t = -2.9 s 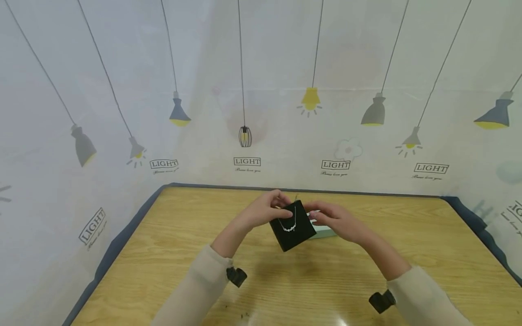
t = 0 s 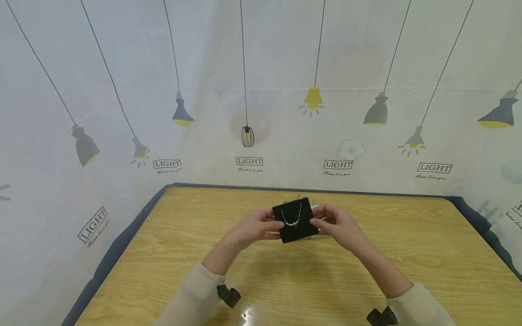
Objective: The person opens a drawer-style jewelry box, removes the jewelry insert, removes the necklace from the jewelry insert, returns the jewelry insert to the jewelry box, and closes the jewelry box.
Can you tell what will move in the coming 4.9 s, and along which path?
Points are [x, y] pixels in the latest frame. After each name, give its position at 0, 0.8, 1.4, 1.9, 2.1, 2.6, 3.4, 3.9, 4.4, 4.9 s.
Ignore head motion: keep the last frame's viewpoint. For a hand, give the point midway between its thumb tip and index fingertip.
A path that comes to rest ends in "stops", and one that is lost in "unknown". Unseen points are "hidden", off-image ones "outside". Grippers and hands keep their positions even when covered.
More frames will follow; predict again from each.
left hand: [285, 217] [284, 215] [288, 213] [292, 213] [293, 214] [296, 219] [293, 222] [293, 221] [290, 222] [287, 222]
right hand: [309, 215] [310, 212] [295, 211] [294, 211] [295, 210] [296, 212] [298, 214] [300, 216] [298, 216] [296, 219]

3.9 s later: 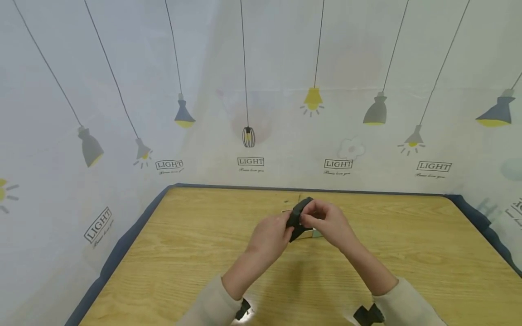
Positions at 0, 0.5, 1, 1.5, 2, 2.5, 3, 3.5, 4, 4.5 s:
black square jewelry insert: [298, 219] [296, 222] [295, 224] [296, 225] [296, 229] [295, 230] [295, 230] [296, 233] [296, 231] [294, 227]
silver necklace: [300, 225] [299, 220] [299, 220] [299, 220] [307, 225] [307, 225] [306, 227] [314, 217] [325, 220] [325, 222]
left hand: [294, 220] [291, 220] [289, 220] [288, 220] [288, 226] [289, 228] [289, 227] [287, 228] [286, 227] [283, 223]
right hand: [301, 215] [299, 215] [297, 217] [298, 218] [296, 217] [297, 216] [300, 210] [311, 201] [323, 196] [322, 196]

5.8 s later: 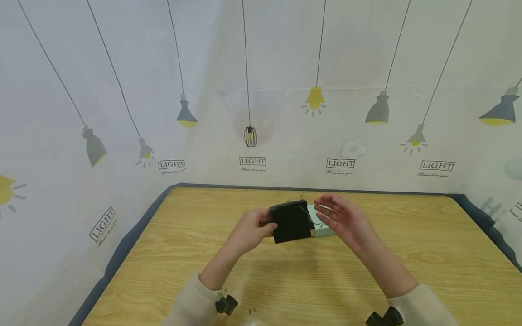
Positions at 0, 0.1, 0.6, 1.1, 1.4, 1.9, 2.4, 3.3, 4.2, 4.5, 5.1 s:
black square jewelry insert: [290, 222] [291, 222] [292, 223] [293, 225] [297, 227] [300, 229] [296, 231] [297, 237] [294, 235] [293, 234] [291, 231]
silver necklace: [320, 224] [320, 225] [315, 224] [310, 215] [311, 215] [317, 220] [317, 223] [321, 231] [322, 220] [328, 216] [338, 204]
left hand: [280, 218] [280, 218] [282, 219] [284, 220] [287, 223] [291, 223] [291, 222] [291, 229] [289, 227] [287, 225] [286, 223]
right hand: [325, 196] [322, 199] [312, 206] [310, 213] [309, 215] [309, 214] [311, 218] [315, 213] [325, 200] [333, 193] [351, 180]

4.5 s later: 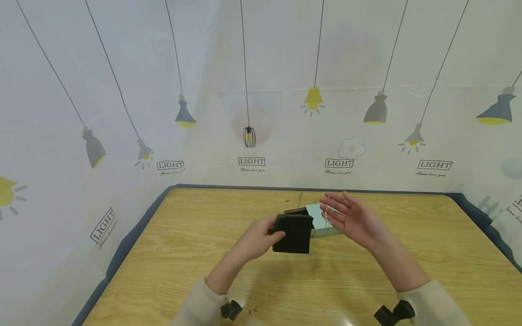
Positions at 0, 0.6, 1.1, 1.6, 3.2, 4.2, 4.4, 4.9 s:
silver necklace: [327, 216] [335, 204] [341, 198] [351, 195] [373, 218] [375, 226] stops
left hand: [287, 225] [286, 223] [284, 223] [284, 223] [281, 223] [279, 223] stops
right hand: [332, 192] [349, 179] [361, 177] [372, 175] [382, 200] [368, 228] [369, 226] [369, 222]

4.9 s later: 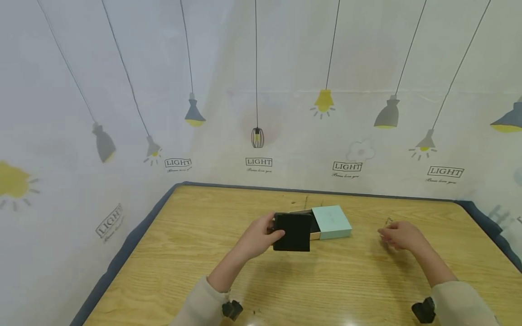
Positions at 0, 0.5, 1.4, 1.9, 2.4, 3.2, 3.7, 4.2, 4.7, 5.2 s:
black square jewelry insert: [292, 232] [291, 231] [288, 234] [288, 237] [290, 231] [289, 218] [295, 218] [302, 220] stops
left hand: [285, 221] [285, 218] [278, 220] [277, 220] [276, 220] [277, 212] [284, 208] [291, 209] [298, 218] [298, 225]
right hand: [377, 227] [368, 222] [340, 213] [331, 217] [328, 222] stops

